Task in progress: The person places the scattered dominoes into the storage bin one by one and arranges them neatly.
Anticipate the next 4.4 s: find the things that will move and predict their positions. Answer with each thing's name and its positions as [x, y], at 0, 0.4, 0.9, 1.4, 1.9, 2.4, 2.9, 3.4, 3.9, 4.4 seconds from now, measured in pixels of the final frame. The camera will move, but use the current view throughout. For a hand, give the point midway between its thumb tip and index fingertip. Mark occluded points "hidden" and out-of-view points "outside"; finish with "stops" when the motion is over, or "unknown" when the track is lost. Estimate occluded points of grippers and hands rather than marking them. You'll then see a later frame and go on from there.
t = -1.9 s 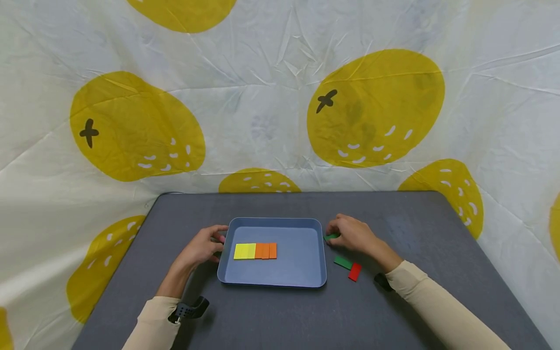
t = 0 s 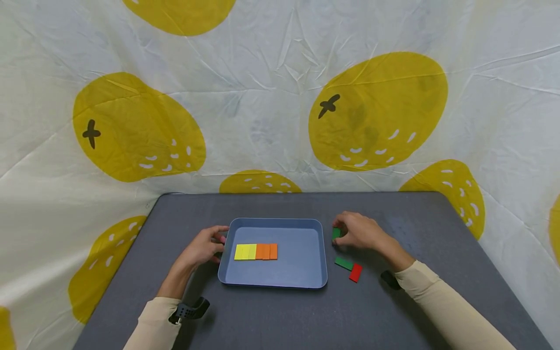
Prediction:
green domino: [336, 234] [333, 230] [322, 228] [305, 232] [295, 233] [287, 239] [281, 246] stops
right hand: [340, 236] [336, 232] [324, 229] [307, 234] [297, 236] [290, 243] [285, 250] stops

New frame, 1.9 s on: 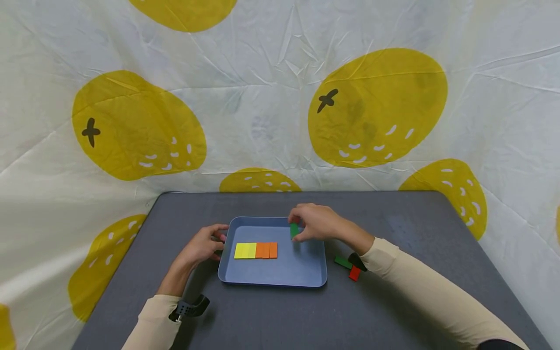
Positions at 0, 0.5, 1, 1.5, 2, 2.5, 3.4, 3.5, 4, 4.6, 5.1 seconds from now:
green domino: [295, 231] [287, 237] [281, 244] stops
right hand: [297, 234] [290, 241] [285, 248] [284, 252] [283, 252] [282, 251] [299, 240] [302, 240] [318, 241] [339, 249] [348, 260]

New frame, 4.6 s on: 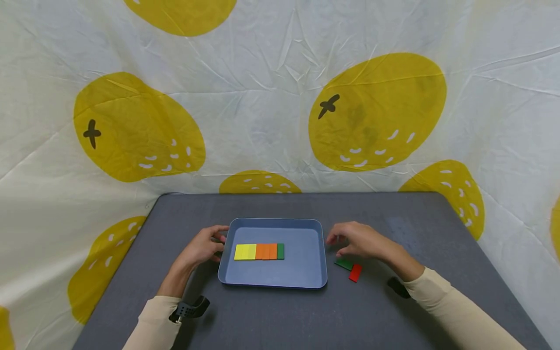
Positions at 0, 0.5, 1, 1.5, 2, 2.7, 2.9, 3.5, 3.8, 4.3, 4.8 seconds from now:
green domino: [344, 263] [343, 262] [343, 259] [343, 256] [341, 254] [334, 241] [331, 237] [319, 231] [311, 230] [298, 232] [291, 236]
right hand: [339, 253] [348, 263] [347, 261] [348, 258] [346, 256] [339, 243] [336, 240] [321, 234] [313, 234] [302, 235] [295, 240]

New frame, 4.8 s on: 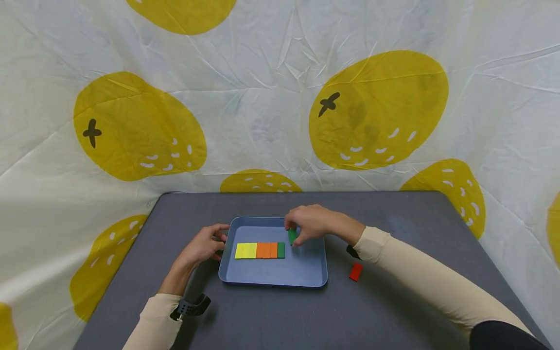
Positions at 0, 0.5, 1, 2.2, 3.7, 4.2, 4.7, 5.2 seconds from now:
green domino: [292, 237] [287, 244] [287, 251] stops
right hand: [296, 240] [293, 248] [292, 253] [288, 252] [333, 250] [348, 264] [355, 279] [357, 280]

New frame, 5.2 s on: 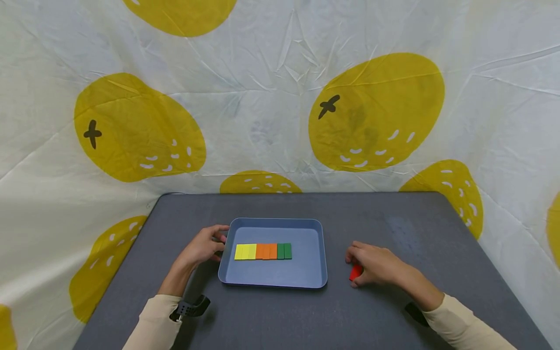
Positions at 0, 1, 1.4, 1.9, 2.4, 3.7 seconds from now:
red domino: [355, 272] [350, 261] [343, 254] [332, 246] [320, 241] [298, 241]
right hand: [357, 277] [356, 265] [349, 257] [337, 249] [324, 245] [304, 245]

